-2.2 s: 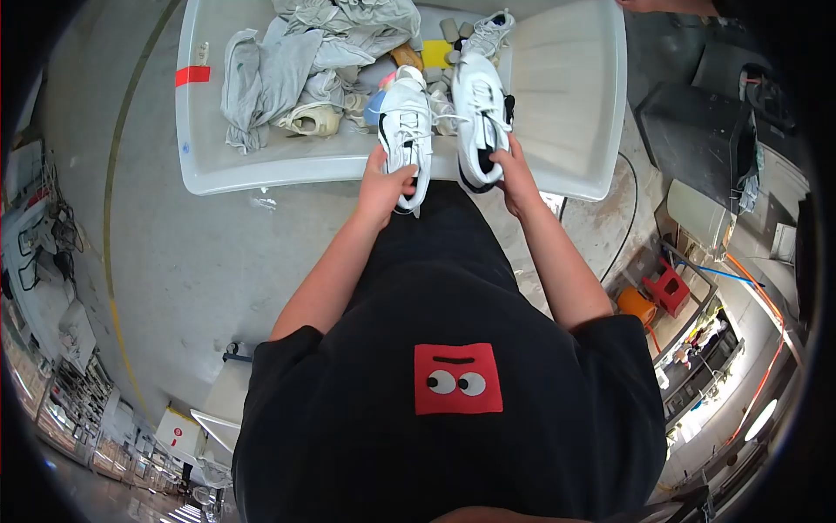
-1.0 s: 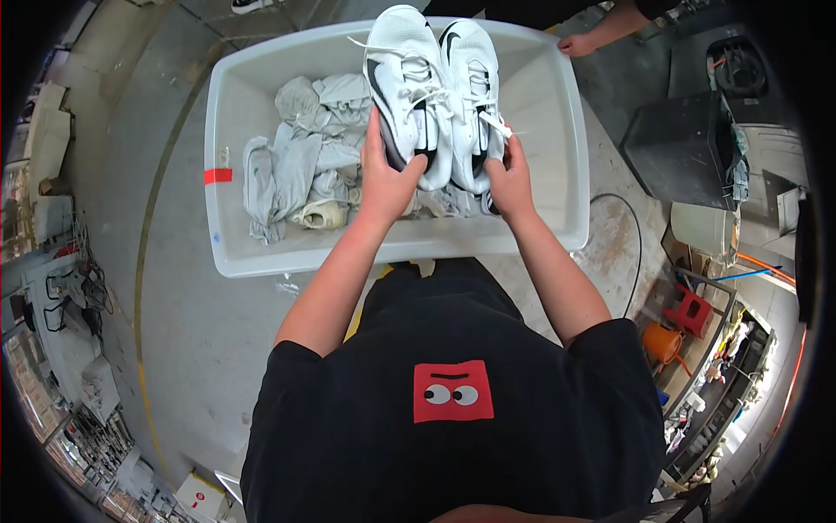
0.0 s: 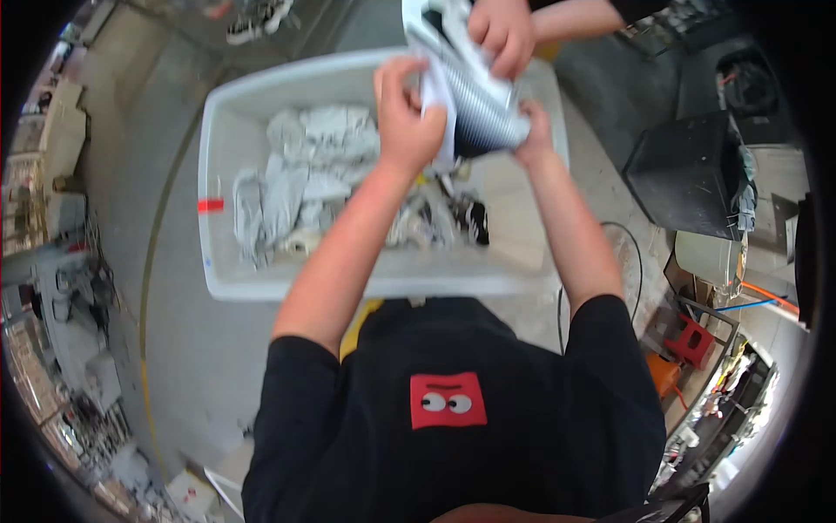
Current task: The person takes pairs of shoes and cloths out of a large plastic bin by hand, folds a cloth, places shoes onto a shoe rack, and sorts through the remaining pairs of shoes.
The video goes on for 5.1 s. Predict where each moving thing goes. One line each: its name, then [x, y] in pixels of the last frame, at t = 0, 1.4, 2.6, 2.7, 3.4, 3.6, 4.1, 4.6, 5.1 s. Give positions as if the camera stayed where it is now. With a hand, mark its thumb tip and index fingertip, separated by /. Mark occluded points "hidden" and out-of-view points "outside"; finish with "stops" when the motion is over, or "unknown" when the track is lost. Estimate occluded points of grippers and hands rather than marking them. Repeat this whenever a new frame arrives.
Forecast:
blue and brown knit sneaker: hidden [385, 172] [342, 184] [328, 192] [332, 169] [332, 169] [320, 183] [327, 190] [326, 198]
blue and brown knit sneaker: hidden [426, 214] [411, 182] [405, 186] [415, 188] [416, 183] [413, 172] [408, 176] [397, 175]
left hand: [428, 104]/[421, 64] [404, 171]/[377, 179] [322, 229]/[356, 195] [304, 245]/[342, 207] [276, 209]/[325, 172] [272, 214]/[333, 169] [266, 242]/[339, 170] [276, 235]/[336, 195] [286, 235]/[338, 199]
right hand: [521, 102]/[509, 100] [454, 207]/[455, 204] [426, 222]/[428, 195] [425, 235]/[424, 199] [447, 238]/[433, 198] [450, 234]/[434, 193] [450, 227]/[434, 183] [450, 221]/[413, 209] [448, 224]/[410, 204]

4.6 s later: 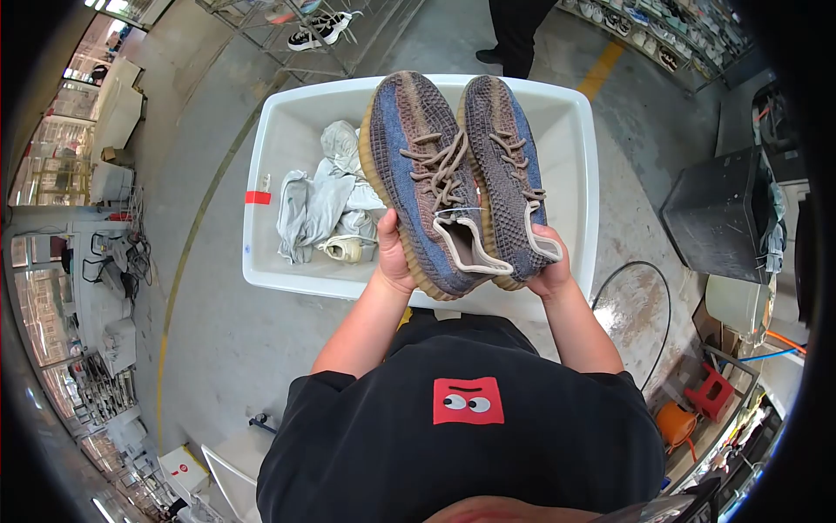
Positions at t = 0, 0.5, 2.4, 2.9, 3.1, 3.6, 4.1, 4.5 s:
blue and brown knit sneaker: [426, 183] [420, 191] [462, 247] hidden hidden hidden hidden hidden
blue and brown knit sneaker: [504, 179] [501, 174] [510, 228] hidden hidden hidden hidden hidden
left hand: [388, 208]/[443, 184] [393, 212]/[440, 190] [449, 185]/[450, 186] unknown
right hand: [537, 222]/[504, 209] [539, 220]/[508, 201] [540, 257]/[519, 238] unknown

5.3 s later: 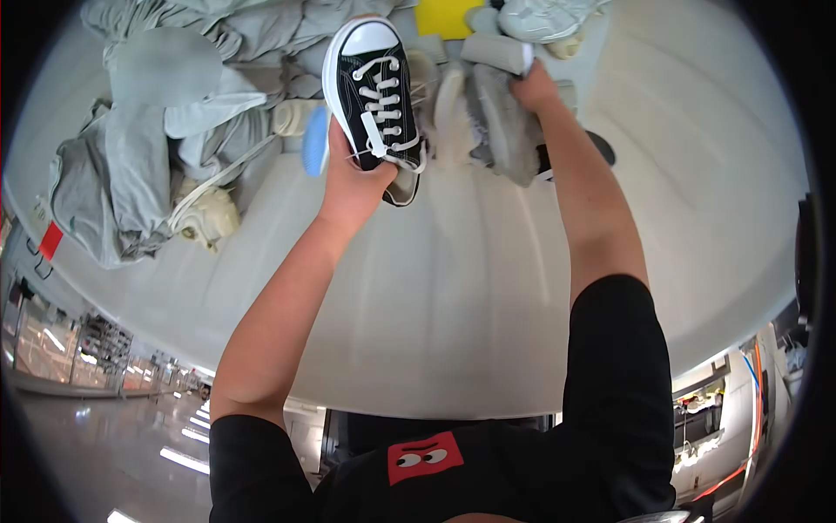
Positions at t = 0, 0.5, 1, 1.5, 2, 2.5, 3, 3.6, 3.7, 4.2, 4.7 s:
black canvas platform sneaker: [375, 107] [229, 232] outside outside hidden hidden hidden hidden hidden hidden hidden
black canvas platform sneaker: [526, 60] [532, 159] hidden outside hidden hidden hidden hidden hidden hidden hidden
left hand: [394, 163]/[357, 103] [263, 335]/[182, 235] outside outside unknown
right hand: [513, 77]/[534, 64] [560, 150]/[548, 173] unknown

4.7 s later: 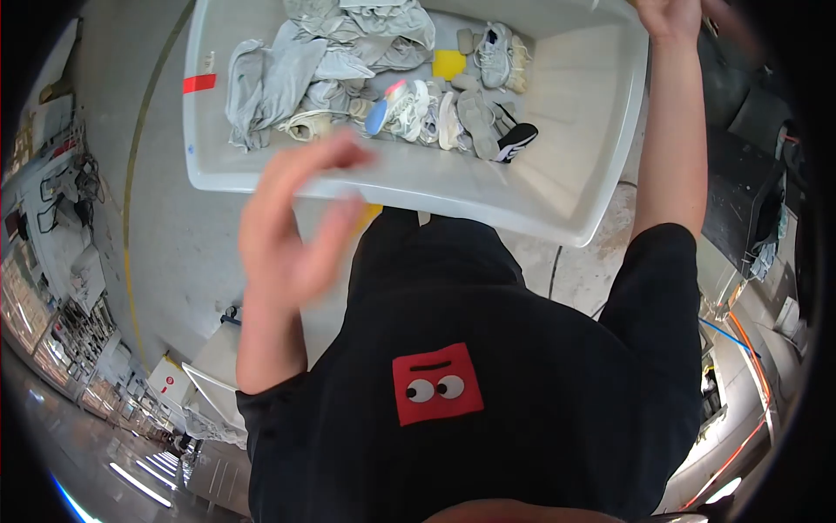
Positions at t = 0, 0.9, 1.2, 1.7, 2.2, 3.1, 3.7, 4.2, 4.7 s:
pale gray chunky sneaker: [478, 124] [471, 110] [475, 116] [464, 122] [404, 99] [466, 110] outside outside hidden
pale gray chunky sneaker: [492, 55] [492, 55] [492, 55] [492, 55] [492, 65] [447, 112] outside hidden hidden
left hand: [350, 192]/[345, 136] [294, 158]/[298, 163] [293, 158]/[298, 163] [367, 129]/[366, 124] [421, 104]/[419, 104] [421, 128]/[427, 123] outside outside unknown
right hand: outside [464, 136]/[471, 134] [478, 138]/[494, 130] [466, 125]/[469, 125] [488, 76]/[494, 85] [507, 104]/[501, 108] [513, 188]/[518, 190] [520, 190]/[522, 194] unknown

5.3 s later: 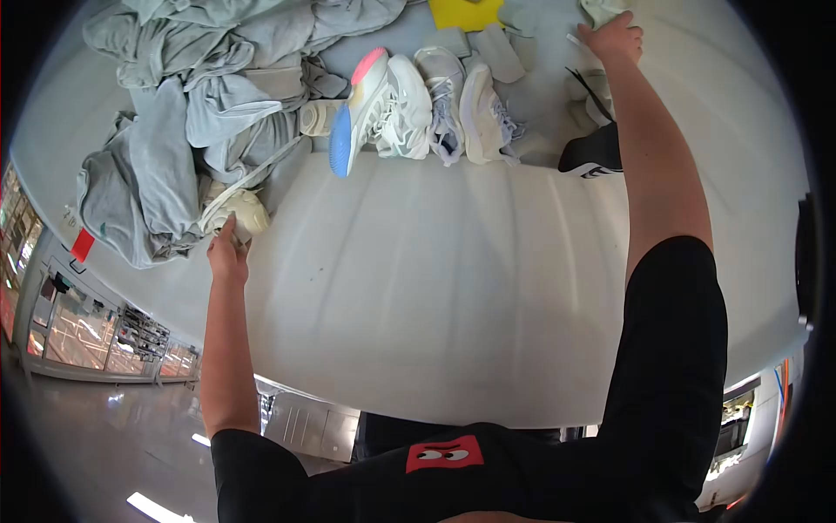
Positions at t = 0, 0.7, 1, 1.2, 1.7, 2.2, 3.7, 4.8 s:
cream wavy-soled sneaker: [236, 212] [228, 299] [177, 374] [155, 471] outside outside hidden hidden
cream wavy-soled sneaker: [602, 12] [473, 222] [225, 454] outside outside outside hidden hidden
left hand: [229, 217]/[230, 217] [237, 343]/[242, 322] [260, 447]/[240, 445] [240, 509]/[210, 511] outside [179, 517]/[174, 519] outside/[153, 514] [196, 366]/[190, 353]
right hand: [588, 27]/[627, 19] [534, 277]/[519, 218] [305, 470]/[317, 439] [263, 520]/[254, 515] outside outside unknown

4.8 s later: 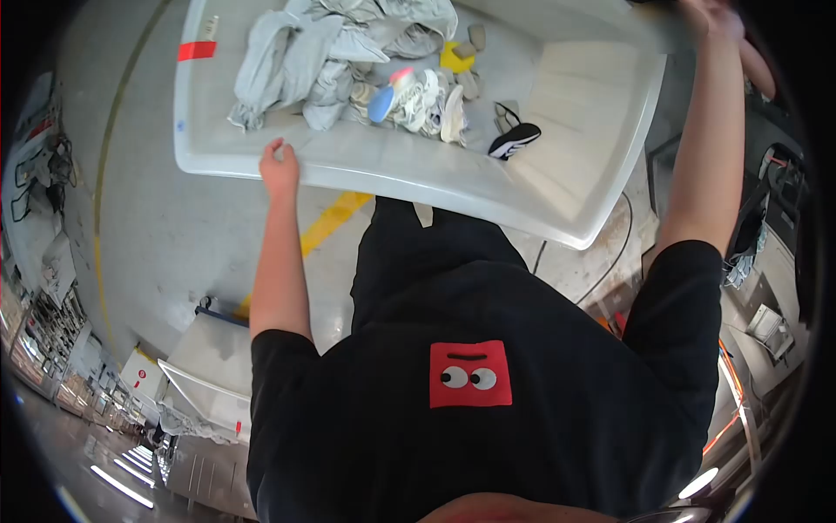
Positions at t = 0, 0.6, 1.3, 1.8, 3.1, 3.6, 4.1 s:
white sneaker with mint accents: [426, 101] [423, 95] [480, 73] [506, 69] stops
white sneaker with lavender laces: hidden [429, 74] [429, 74] [429, 74] [416, 92] [395, 82] [355, 166]
white sneaker with lavender laces: [453, 115] [453, 115] [453, 115] [452, 112] [436, 95] [428, 90] [398, 169]
left hand: [287, 145]/[280, 141] [288, 133]/[290, 137] [292, 133]/[294, 139] [287, 137]/[290, 142] [290, 135]/[291, 140] [301, 129]/[297, 129] [367, 203]/[343, 174]

